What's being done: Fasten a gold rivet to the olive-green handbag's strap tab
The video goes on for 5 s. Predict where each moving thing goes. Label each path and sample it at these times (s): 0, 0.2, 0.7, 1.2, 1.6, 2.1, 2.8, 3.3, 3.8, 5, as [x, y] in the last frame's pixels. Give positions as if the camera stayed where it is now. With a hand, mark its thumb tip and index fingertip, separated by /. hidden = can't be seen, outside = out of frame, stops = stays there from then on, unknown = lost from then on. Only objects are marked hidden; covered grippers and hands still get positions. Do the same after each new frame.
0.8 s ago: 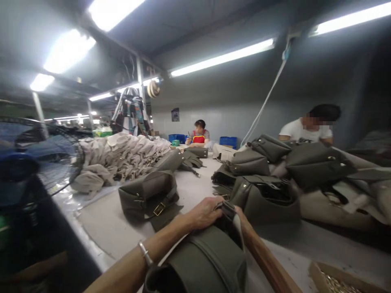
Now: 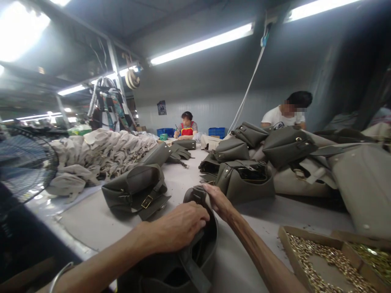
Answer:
olive-green handbag: [183, 252] [182, 261] [164, 272] outside outside outside [161, 281] outside outside [167, 280]
left hand: [204, 224]/[211, 227] [198, 237]/[202, 243] [174, 204]/[176, 215] [151, 236]/[134, 254] [146, 250]/[136, 267] [147, 244]/[146, 254] [165, 218]/[160, 232] [163, 227]/[158, 240] [159, 229]/[156, 242] [169, 234]/[168, 236]
right hand: [202, 185]/[198, 192] [197, 188]/[197, 200] [180, 200]/[182, 212] [162, 222]/[159, 218] [158, 227]/[156, 220] [155, 225]/[157, 216] [173, 207]/[170, 212] [169, 212]/[168, 212] [164, 215]/[164, 212] [202, 252]/[199, 234]

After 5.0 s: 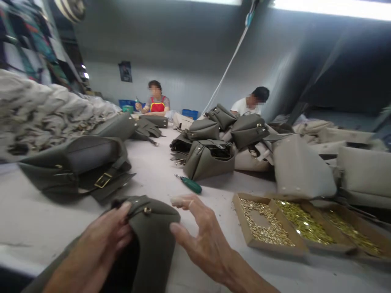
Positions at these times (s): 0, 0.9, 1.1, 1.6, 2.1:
olive-green handbag: [131, 252] [99, 271] [100, 274] [99, 276] [99, 267]
left hand: [135, 209]/[133, 210] [115, 211]/[124, 215] [114, 213]/[124, 219] [119, 213]/[128, 216] [110, 218]/[122, 213]
right hand: [173, 220]/[171, 204] [125, 237]/[128, 203] [125, 239]/[124, 212] [120, 242]/[121, 218] [108, 248]/[121, 213]

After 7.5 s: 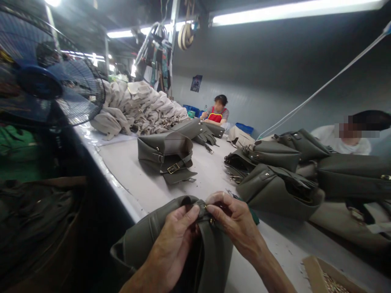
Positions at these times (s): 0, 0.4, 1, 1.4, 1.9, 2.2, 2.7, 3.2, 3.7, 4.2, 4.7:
olive-green handbag: [183, 248] [180, 250] [183, 252] [183, 253] [185, 255] [185, 257] [185, 255] [186, 255] [184, 251] [185, 254] [186, 254]
right hand: [209, 204]/[209, 211] [207, 206]/[207, 211] [205, 207]/[206, 213] [206, 205]/[207, 211] [204, 203]/[207, 208] [203, 200]/[212, 209] [203, 199]/[211, 210] [210, 201]/[211, 210] [208, 197]/[207, 206] [208, 200]/[205, 208] [205, 197]/[213, 210]

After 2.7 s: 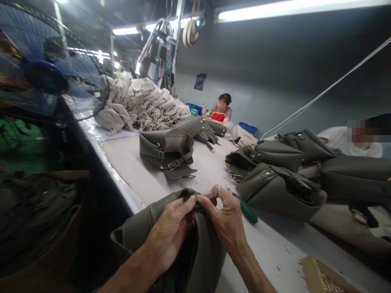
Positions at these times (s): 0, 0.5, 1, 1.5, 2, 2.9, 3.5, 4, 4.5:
olive-green handbag: [180, 246] [181, 246] [180, 242] [180, 245] [181, 245] [182, 247] [185, 249] [186, 247] [189, 259]
left hand: [202, 196]/[205, 201] [206, 199]/[207, 204] [203, 194]/[203, 196] [204, 196]/[204, 200] [201, 194]/[206, 196] [203, 196]/[205, 200] [204, 197]/[206, 199] [205, 195]/[205, 205] [199, 224]/[201, 206]
right hand: [201, 193]/[208, 205] [208, 195]/[208, 205] [206, 192]/[205, 201] [205, 194]/[202, 202] [202, 192]/[210, 205] [204, 193]/[210, 204] [210, 197]/[206, 190] [225, 193]/[226, 199] [252, 231]/[247, 226]

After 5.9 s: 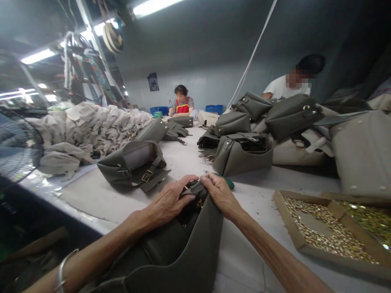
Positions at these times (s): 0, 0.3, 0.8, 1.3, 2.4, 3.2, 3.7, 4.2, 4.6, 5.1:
olive-green handbag: [171, 244] [175, 240] [183, 230] [186, 225] [200, 226] [198, 236] [197, 232] [191, 234] stops
green-handled screwdriver: [228, 182] [228, 182] [228, 182] [228, 182] [214, 178] [230, 212] [229, 213] [216, 219] [212, 218] [217, 220]
left hand: [193, 195]/[200, 179] [197, 183]/[202, 179] [199, 177]/[205, 180] [200, 178]/[204, 182] [199, 179]/[204, 179] [202, 181]/[203, 186] [202, 183]/[202, 188] [191, 182]/[192, 190] [193, 184]/[196, 187] [193, 185]/[194, 188]
right hand: [202, 176]/[203, 185] [204, 174]/[209, 186] [209, 183]/[201, 185] [209, 202]/[199, 201] [218, 181]/[219, 178] [234, 228]/[214, 203] [236, 231]/[211, 207] [220, 237]/[201, 206] [220, 227]/[203, 202] [224, 243]/[203, 211]

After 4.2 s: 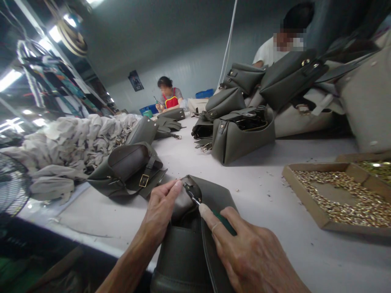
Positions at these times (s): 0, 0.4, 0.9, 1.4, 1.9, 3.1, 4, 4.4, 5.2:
olive-green handbag: [195, 240] [198, 236] [197, 239] [201, 239] [194, 237] [209, 238] [208, 236] [208, 237] [214, 241]
green-handled screwdriver: [221, 220] [215, 219] [221, 221] [222, 219] [199, 213] [231, 204] [247, 192] [230, 190] [232, 195]
left hand: [186, 180]/[190, 188] [188, 182]/[194, 184] [189, 183]/[192, 185] [185, 185]/[189, 188] [185, 183]/[190, 190] [199, 186]/[201, 182] [200, 187]/[202, 180] [198, 187]/[201, 182] [201, 187]/[201, 185]
right hand: [230, 237]/[201, 205] [228, 226]/[203, 201] [236, 244]/[205, 211] [223, 228]/[212, 218] [221, 234]/[200, 214] [229, 208]/[225, 208] [231, 190]/[235, 200] [228, 195]/[227, 197] [230, 201]/[216, 192]

